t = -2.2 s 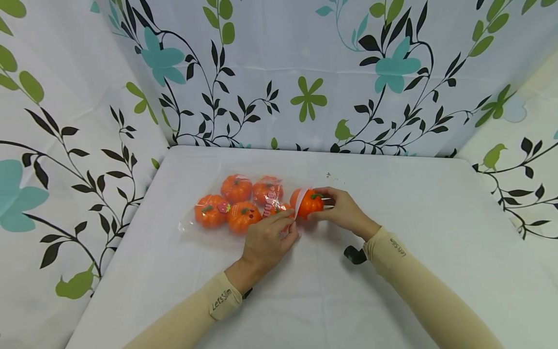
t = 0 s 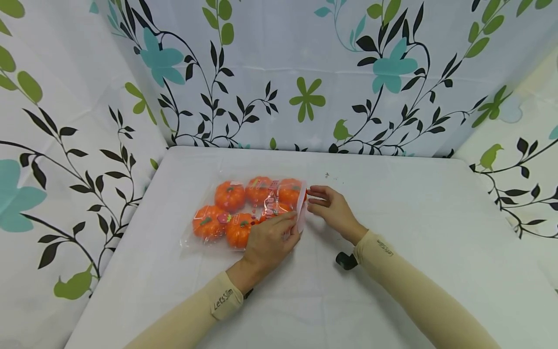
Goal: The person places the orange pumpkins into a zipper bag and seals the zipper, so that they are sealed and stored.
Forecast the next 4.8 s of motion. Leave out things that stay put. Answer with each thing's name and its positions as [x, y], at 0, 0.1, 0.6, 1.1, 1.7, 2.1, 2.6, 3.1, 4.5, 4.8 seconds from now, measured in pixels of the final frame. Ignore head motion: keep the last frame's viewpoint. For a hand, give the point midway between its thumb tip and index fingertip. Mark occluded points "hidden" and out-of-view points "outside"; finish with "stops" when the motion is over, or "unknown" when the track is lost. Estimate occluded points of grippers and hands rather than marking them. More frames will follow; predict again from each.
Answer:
left hand: [294, 224] [293, 224] [292, 227] [290, 226] [294, 225] [299, 221] [299, 216] [302, 232] [298, 246] [298, 246]
right hand: [305, 196] [306, 197] [299, 204] [293, 210] [301, 207] [324, 204] [328, 200] [312, 223] [301, 244] [300, 243]

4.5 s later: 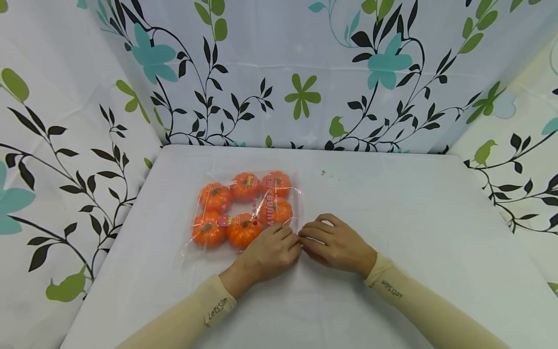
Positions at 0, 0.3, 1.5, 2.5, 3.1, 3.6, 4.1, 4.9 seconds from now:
right hand: [297, 242] [296, 241] [292, 234] [293, 212] [292, 199] [291, 191] [291, 184] [302, 173]

